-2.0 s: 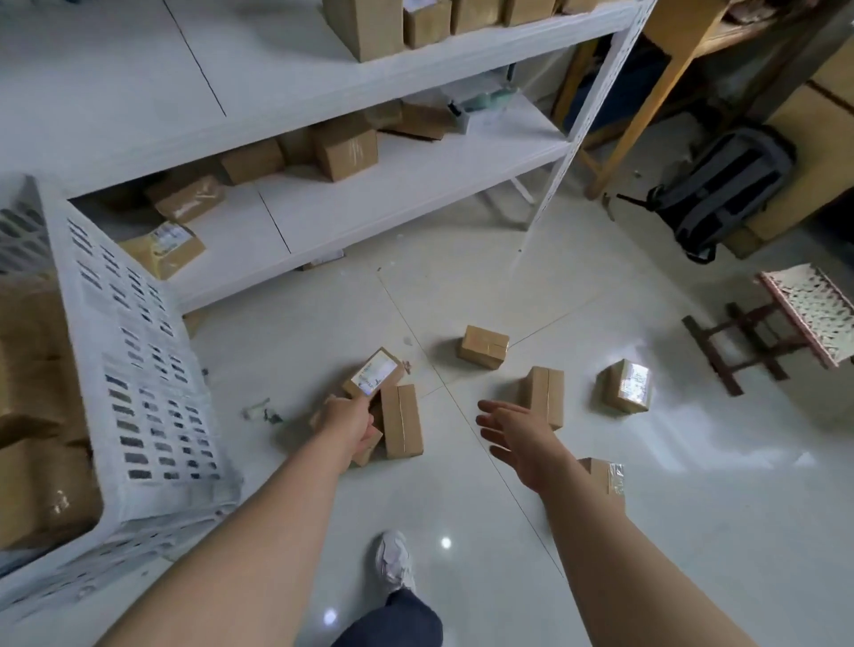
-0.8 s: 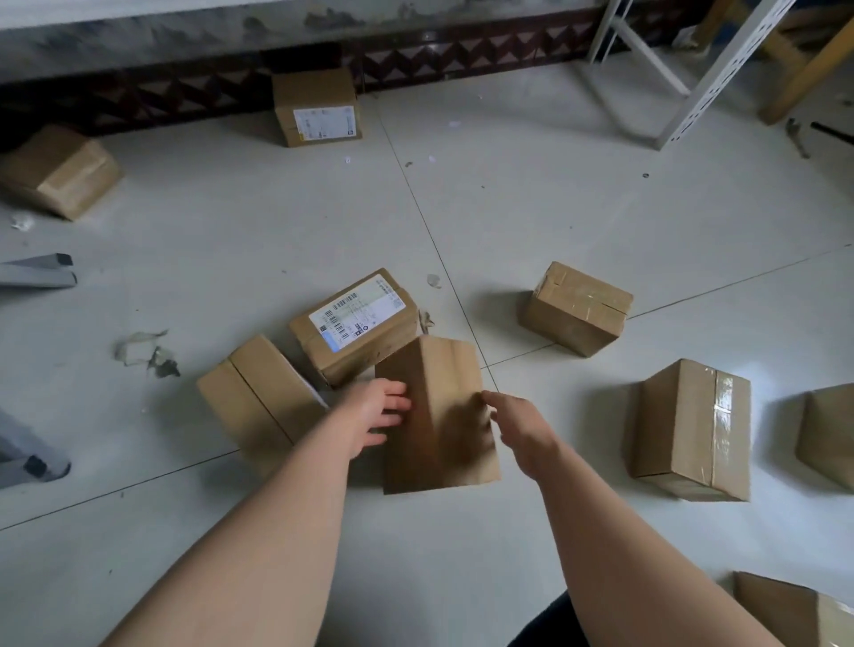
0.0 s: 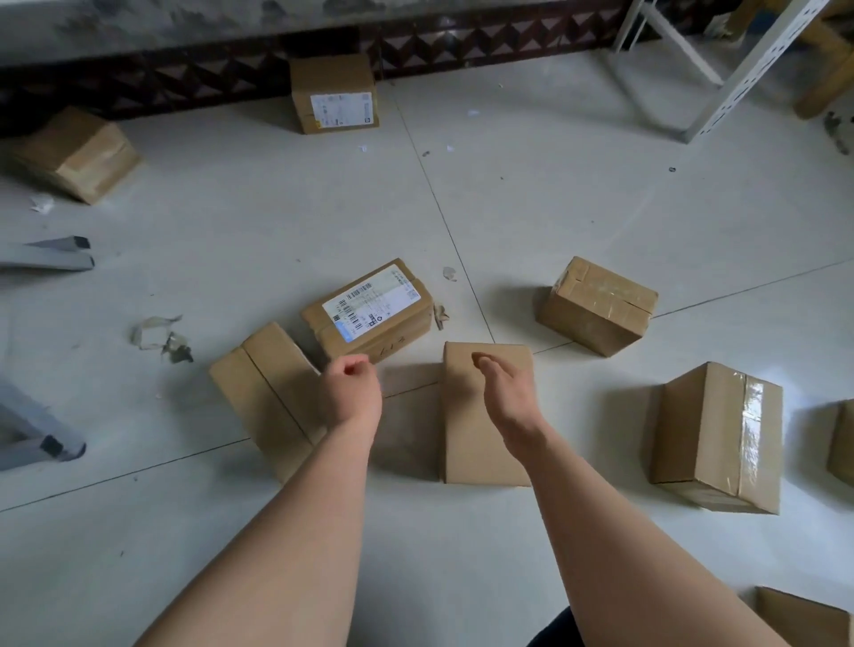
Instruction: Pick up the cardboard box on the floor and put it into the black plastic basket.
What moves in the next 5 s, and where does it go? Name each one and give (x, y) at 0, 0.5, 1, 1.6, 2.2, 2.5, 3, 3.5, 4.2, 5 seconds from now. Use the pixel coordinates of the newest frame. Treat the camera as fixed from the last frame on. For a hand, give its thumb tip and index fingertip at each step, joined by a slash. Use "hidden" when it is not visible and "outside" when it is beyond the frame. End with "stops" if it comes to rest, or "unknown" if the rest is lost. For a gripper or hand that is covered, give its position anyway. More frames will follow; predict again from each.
cardboard box marked 2615: (274, 398) (272, 416) (306, 424) (326, 396) (345, 395) (352, 414) stops
cardboard box marked 2613: (370, 313) (370, 313) (370, 313) (370, 313) (384, 296) (382, 299) (379, 289) (338, 291) (352, 316) (348, 327)
left hand: (361, 364)/(373, 354) (241, 444)/(263, 453) (290, 432)/(296, 427) (284, 413)/(264, 388) (320, 385)/(285, 360) (311, 347)/(292, 321) (337, 350)/(348, 312) (261, 300)/(251, 250) (286, 321)/(280, 295) (290, 349)/(281, 335)
right hand: (487, 364)/(472, 368) (337, 401)/(324, 422) (388, 373)/(371, 398) (410, 344)/(384, 360) (427, 321)/(409, 285) (433, 315)/(423, 276) (444, 302)/(435, 268) (423, 290)/(407, 240) (426, 345)/(405, 309) (398, 351)/(401, 327)

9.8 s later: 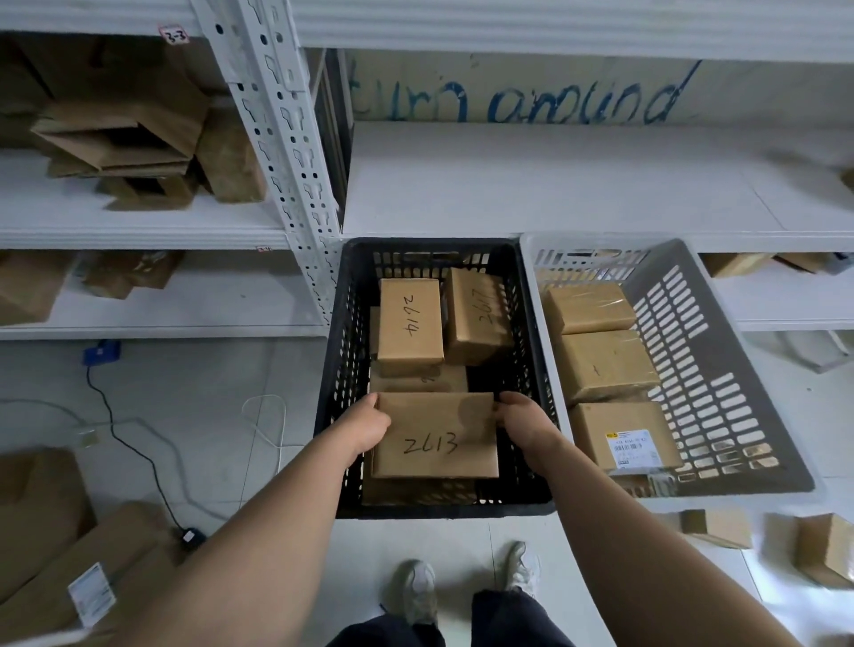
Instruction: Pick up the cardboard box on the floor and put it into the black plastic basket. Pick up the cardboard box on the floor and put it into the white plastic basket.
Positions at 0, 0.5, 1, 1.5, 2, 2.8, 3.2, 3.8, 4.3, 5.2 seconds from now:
cardboard box marked 2613: (435, 435) (454, 434) (454, 434) hidden hidden hidden hidden hidden hidden hidden
cardboard box with blue-edged barcode label: (827, 550) (827, 550) (827, 550) (827, 550) (827, 550) (827, 550) (827, 550) (822, 535) (837, 540) outside
left hand: (385, 420)/(384, 394) (442, 370)/(439, 356) (808, 423)/(797, 413) outside outside outside outside (852, 544)/(794, 518) (824, 529)/(814, 529) outside
right hand: (494, 418)/(497, 399) (549, 394)/(543, 378) outside outside outside outside outside (852, 554)/(837, 547) outside/(843, 549) outside

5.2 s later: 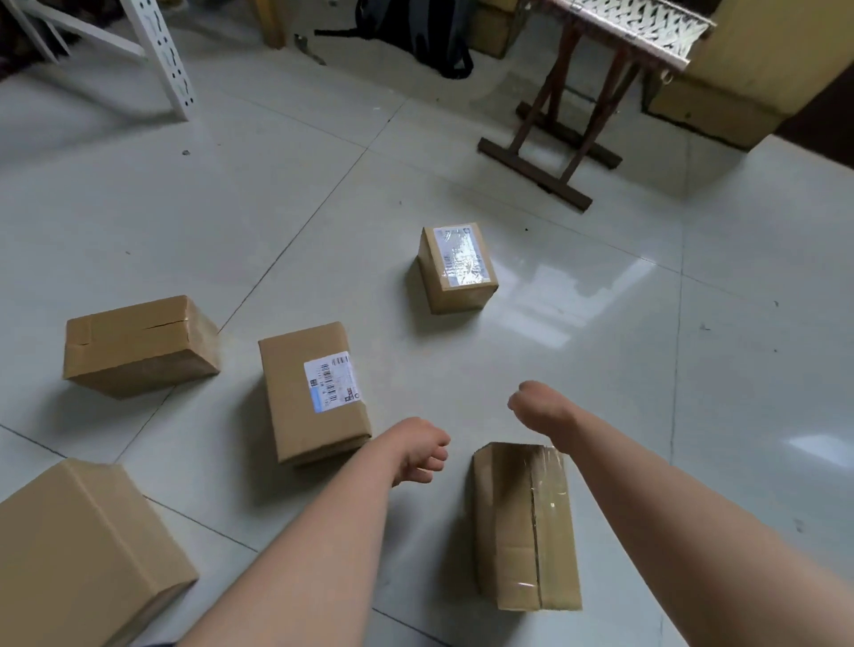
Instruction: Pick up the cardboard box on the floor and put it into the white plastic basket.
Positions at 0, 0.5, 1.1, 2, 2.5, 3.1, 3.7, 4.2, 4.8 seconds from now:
cardboard box with blue-edged barcode label: (315, 392) (315, 392) (315, 392) (315, 392) (315, 392) (315, 392) (315, 392) (322, 444) (160, 387)
taped cardboard box with hole and white label: (527, 526) (527, 526) (465, 460) (494, 392) (420, 305) (237, 346) (218, 349) (239, 344) hidden
left hand: (436, 447)/(434, 436) (456, 449)/(453, 454) (463, 410)/(391, 390) (435, 410)/(460, 392) (382, 328)/(394, 335) (224, 313)/(257, 343) (195, 315)/(229, 326) (241, 346)/(289, 372) outside/(6, 213)
right hand: (529, 411)/(525, 415) (536, 416)/(536, 415) (491, 389)/(474, 394) (456, 409)/(535, 390) (457, 328)/(446, 332) (348, 297)/(322, 323) (375, 295)/(340, 321) (339, 332)/(323, 370) (107, 96)/(47, 174)

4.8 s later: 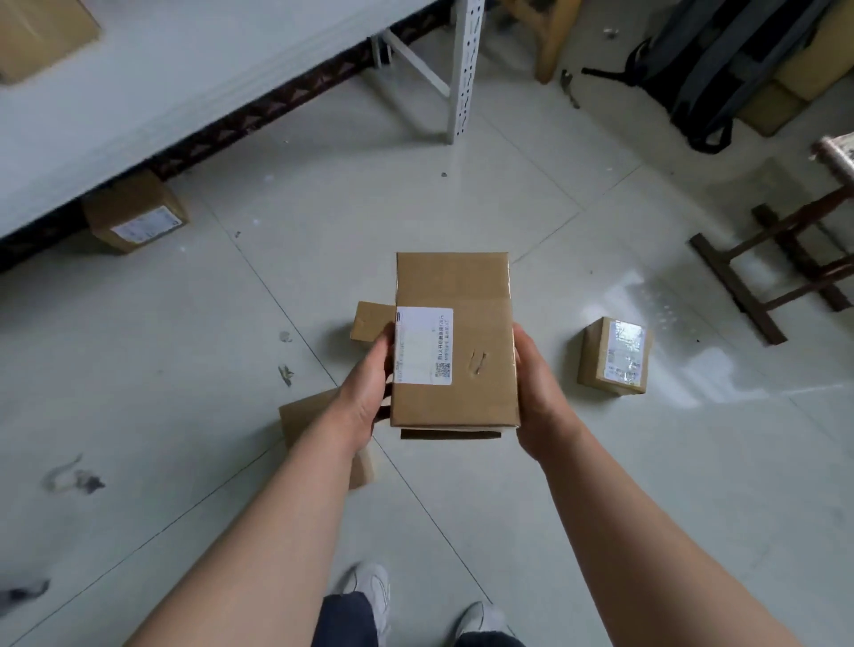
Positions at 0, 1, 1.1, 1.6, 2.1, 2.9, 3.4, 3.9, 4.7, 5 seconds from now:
cardboard box with blue-edged barcode label: (450, 432) hidden hidden hidden hidden outside stops

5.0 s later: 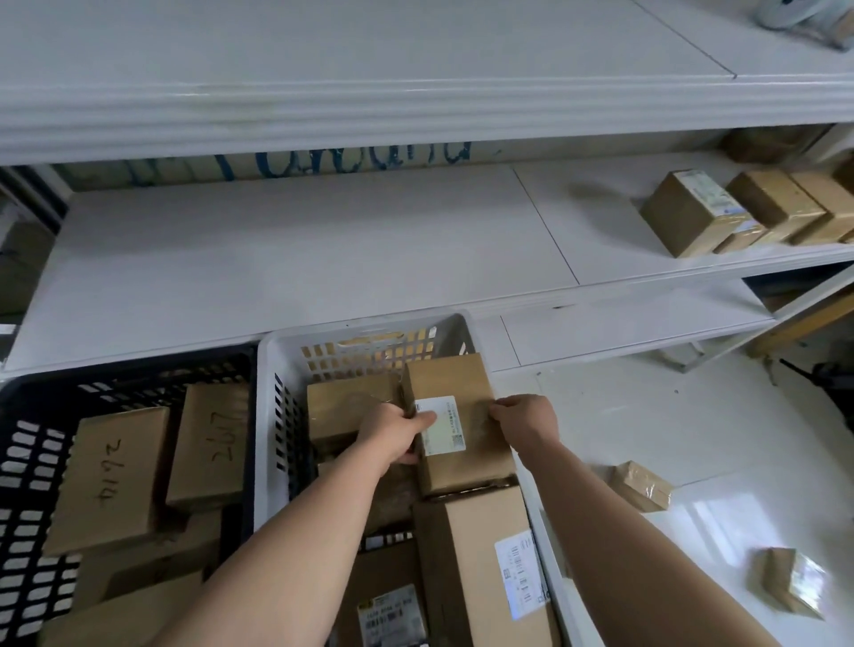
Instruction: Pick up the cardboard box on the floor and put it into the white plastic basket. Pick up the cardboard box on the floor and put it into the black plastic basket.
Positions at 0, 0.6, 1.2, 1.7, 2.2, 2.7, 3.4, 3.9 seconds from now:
small cardboard box with glossy shipping label: (795, 582) (795, 582) (795, 582) (795, 582) (795, 582) (795, 582) (795, 582) (768, 535)
left hand: (432, 416)/(424, 423) (429, 406)/(421, 400) (693, 481)/(703, 502) outside outside outside (816, 569)/(823, 571) (765, 533)/(775, 539)
right hand: (493, 410)/(487, 415) (513, 436)/(513, 414) (761, 543)/(748, 518) outside outside outside outside (796, 550)/(791, 541)

